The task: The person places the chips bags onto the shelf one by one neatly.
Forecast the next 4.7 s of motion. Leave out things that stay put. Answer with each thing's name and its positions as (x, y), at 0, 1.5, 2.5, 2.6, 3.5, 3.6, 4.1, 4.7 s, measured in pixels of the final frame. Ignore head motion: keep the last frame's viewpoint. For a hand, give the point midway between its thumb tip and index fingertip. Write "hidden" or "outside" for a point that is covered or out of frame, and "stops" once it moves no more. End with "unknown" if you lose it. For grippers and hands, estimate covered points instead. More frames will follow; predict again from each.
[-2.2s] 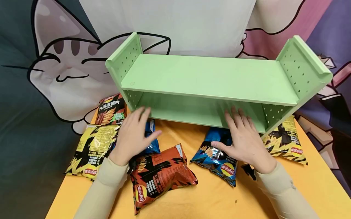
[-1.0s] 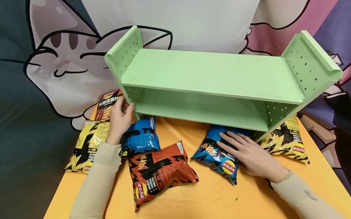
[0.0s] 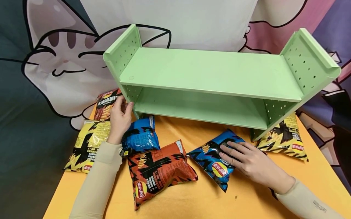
blue chips bag: (219, 157) (216, 157) (212, 156) (214, 155) (214, 156) (215, 158) (223, 167) (246, 151)
right hand: (226, 158) (228, 149) (224, 146) (225, 147) (231, 160) (229, 161) (239, 167) (275, 155)

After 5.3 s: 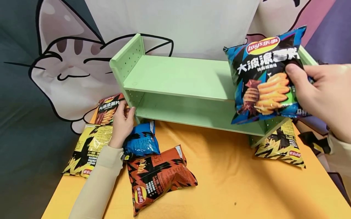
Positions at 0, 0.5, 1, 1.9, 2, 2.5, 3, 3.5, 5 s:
blue chips bag: (266, 78) (256, 69) (256, 68) (252, 70) stops
red chips bag: (159, 177) (159, 177) (159, 177) (159, 177) (159, 177) (159, 177) (165, 183) (166, 182) (168, 187)
left hand: (132, 103) (135, 112) stops
right hand: (292, 75) (287, 63) (288, 68) (299, 60) (290, 60) (220, 132) (180, 186) (178, 194) (192, 177)

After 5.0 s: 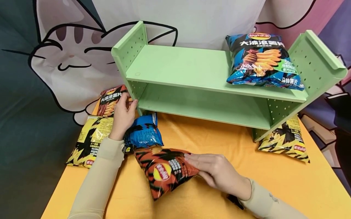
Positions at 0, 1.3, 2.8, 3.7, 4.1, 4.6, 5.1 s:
red chips bag: (165, 170) (194, 153) (197, 153) (192, 164) (191, 163) (190, 133) (190, 63)
right hand: (189, 164) (214, 157) (205, 153) (206, 162) (207, 159) (214, 126) (214, 55)

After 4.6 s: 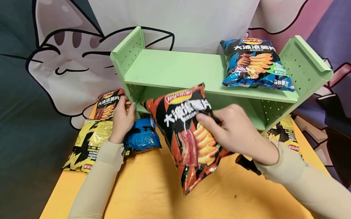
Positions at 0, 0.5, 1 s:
red chips bag: (188, 134) (187, 66) (199, 56)
right hand: (211, 125) (209, 58) (212, 46)

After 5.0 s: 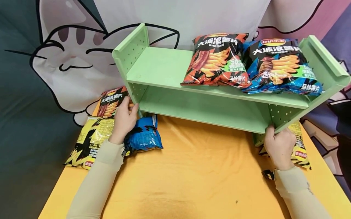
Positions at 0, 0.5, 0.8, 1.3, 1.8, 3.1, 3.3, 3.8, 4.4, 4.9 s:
blue chips bag: (141, 136) (141, 136) (137, 139) (138, 137) (164, 148) (169, 158) (166, 160) (167, 160) (166, 162) (161, 167)
left hand: (137, 101) (149, 137) (152, 141) (152, 134) (166, 147) (153, 151) (149, 154) (143, 142) (174, 145) (166, 154)

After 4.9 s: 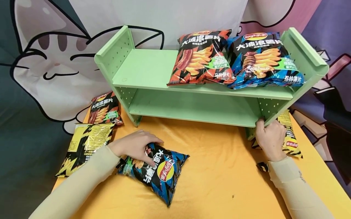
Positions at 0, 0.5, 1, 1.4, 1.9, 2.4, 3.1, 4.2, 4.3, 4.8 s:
blue chips bag: (155, 168) (151, 171) (151, 172) (139, 161) (118, 112) (123, 54) (147, 56) (143, 61) stops
left hand: (159, 156) (153, 159) (144, 163) (135, 152) (103, 102) (103, 45) (132, 40) (123, 36) (119, 37) (89, 76)

